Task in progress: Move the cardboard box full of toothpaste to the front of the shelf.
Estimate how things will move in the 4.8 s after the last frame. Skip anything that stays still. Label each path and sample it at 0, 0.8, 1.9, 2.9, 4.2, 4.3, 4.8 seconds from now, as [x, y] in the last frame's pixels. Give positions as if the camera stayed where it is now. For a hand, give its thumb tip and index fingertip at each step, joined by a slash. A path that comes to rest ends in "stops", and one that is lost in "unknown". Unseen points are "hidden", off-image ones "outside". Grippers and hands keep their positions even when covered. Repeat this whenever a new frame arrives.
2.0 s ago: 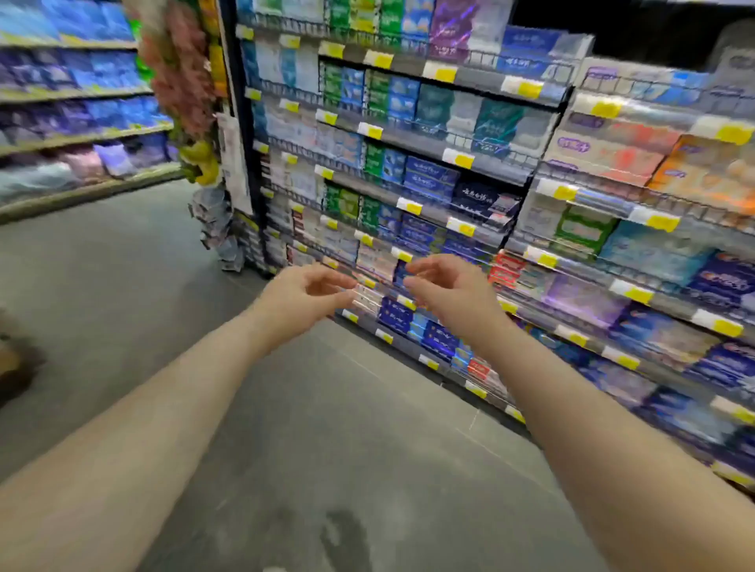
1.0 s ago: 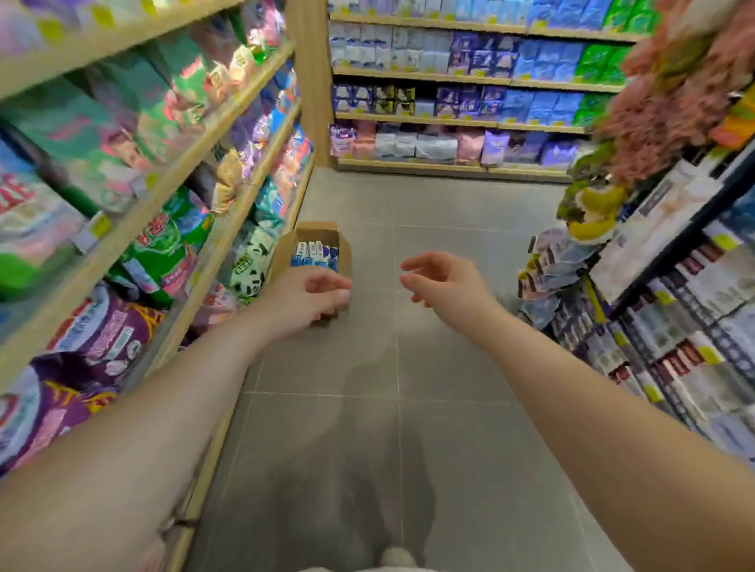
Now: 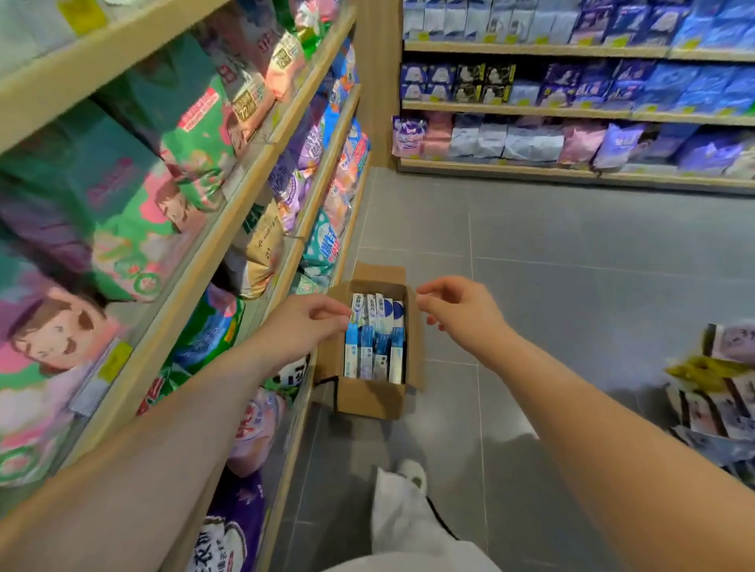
open cardboard box: [374, 342] [374, 342] [375, 344] [442, 317] outside outside hidden
left hand: [350, 318]/[355, 313] [357, 241]/[361, 241] [350, 340]/[341, 319] [415, 266]/[422, 234] outside outside unknown
right hand: [417, 297]/[416, 293] [393, 242]/[393, 241] [398, 349]/[409, 327] [491, 325]/[518, 300] unknown

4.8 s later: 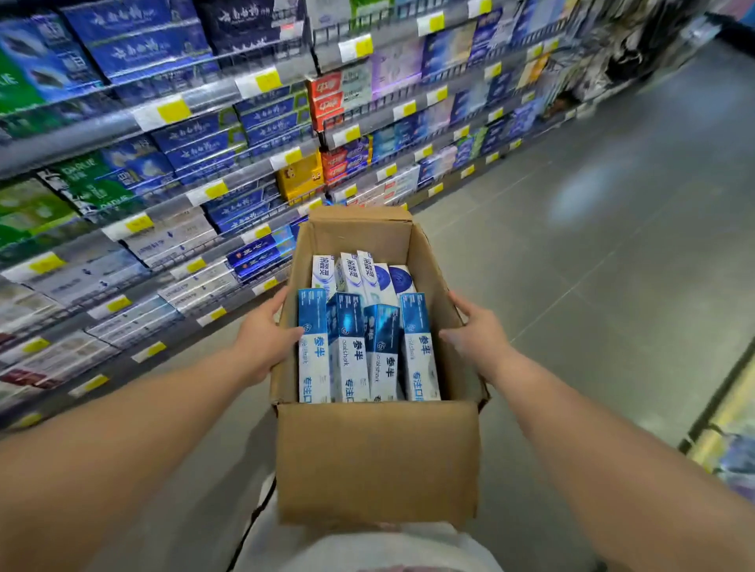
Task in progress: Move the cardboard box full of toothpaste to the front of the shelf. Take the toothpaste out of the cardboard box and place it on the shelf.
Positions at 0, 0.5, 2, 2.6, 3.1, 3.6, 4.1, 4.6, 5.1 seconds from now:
open cardboard box: [375, 360] [413, 256] [363, 271] [339, 298] stops
blue and white SP-1 toothpaste box: [382, 354] [382, 354] [382, 354] [382, 354] [382, 354] [329, 318] [322, 296] [339, 258] [341, 264]
blue and white SP-1 toothpaste box: [419, 347] [419, 347] [419, 347] [419, 347] [419, 347] [419, 347] [419, 347] [419, 347] [326, 306]
left hand: [304, 328]/[287, 284] [361, 226]/[340, 199] [358, 298]/[328, 313] [353, 312]/[336, 328] [354, 309]/[334, 328] [345, 306]/[327, 315] [345, 258]/[331, 259] [342, 279]/[327, 274] [337, 295]/[331, 284]
right hand: [445, 335]/[448, 292] [467, 216]/[467, 187] [350, 226]/[323, 221] [339, 267]/[320, 265] [337, 273]/[323, 270] [340, 296]/[332, 294] [341, 253]/[327, 255] [350, 236]/[345, 235] [350, 244]/[342, 239]

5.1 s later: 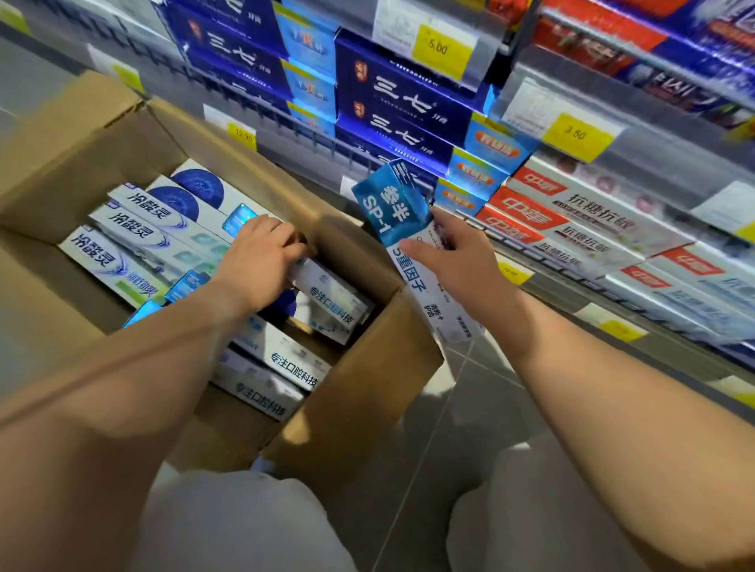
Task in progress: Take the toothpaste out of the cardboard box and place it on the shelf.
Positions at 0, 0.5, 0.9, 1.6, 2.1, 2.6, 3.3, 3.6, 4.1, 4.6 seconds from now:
blue and white SP-1 toothpaste box: [415, 254] [452, 128] hidden hidden hidden hidden hidden hidden hidden hidden
blue and white SP-1 toothpaste box: [301, 271] [217, 219] hidden hidden hidden hidden hidden hidden hidden hidden
left hand: [280, 284]/[297, 257] [211, 216]/[192, 171] unknown
right hand: [399, 239]/[414, 212] [413, 63]/[452, 53] unknown

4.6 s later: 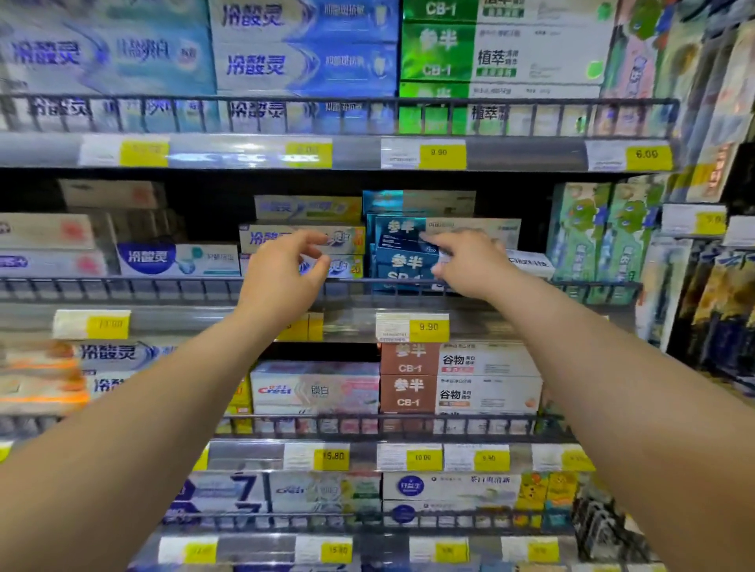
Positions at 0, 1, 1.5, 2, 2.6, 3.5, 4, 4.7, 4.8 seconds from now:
left hand: [327, 252]/[327, 237] outside unknown
right hand: [435, 261]/[420, 229] outside outside outside outside outside outside outside outside

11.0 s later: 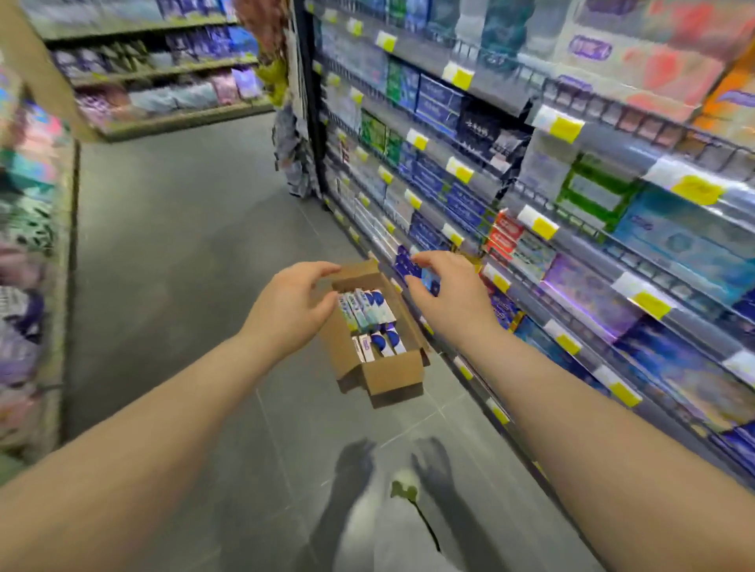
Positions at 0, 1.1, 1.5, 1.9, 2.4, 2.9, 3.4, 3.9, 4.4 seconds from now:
white and yellow-green toothpaste box: [348, 315] [348, 315] [348, 315] [348, 315] [348, 315] [345, 313] [353, 310] [367, 278] [398, 191]
white toothpaste box with blue lettering: [357, 311] [357, 311] [357, 311] [355, 307] [360, 308] [379, 326] [380, 324] [396, 303] [440, 221]
left hand: [335, 293]/[339, 267] [340, 182]/[346, 184] [339, 245]/[343, 247] [336, 286]/[340, 282] [339, 290]/[344, 284] [343, 319]/[356, 316] [348, 314]/[359, 311] [371, 283]/[375, 274] [404, 188]/[413, 183]
right hand: [411, 272]/[410, 256] [371, 197]/[370, 199] [364, 264]/[369, 264] [353, 306]/[360, 302] [355, 307]/[360, 301] [374, 315]/[377, 316] [376, 315]/[378, 311] [391, 292]/[396, 291] [431, 198]/[440, 200]

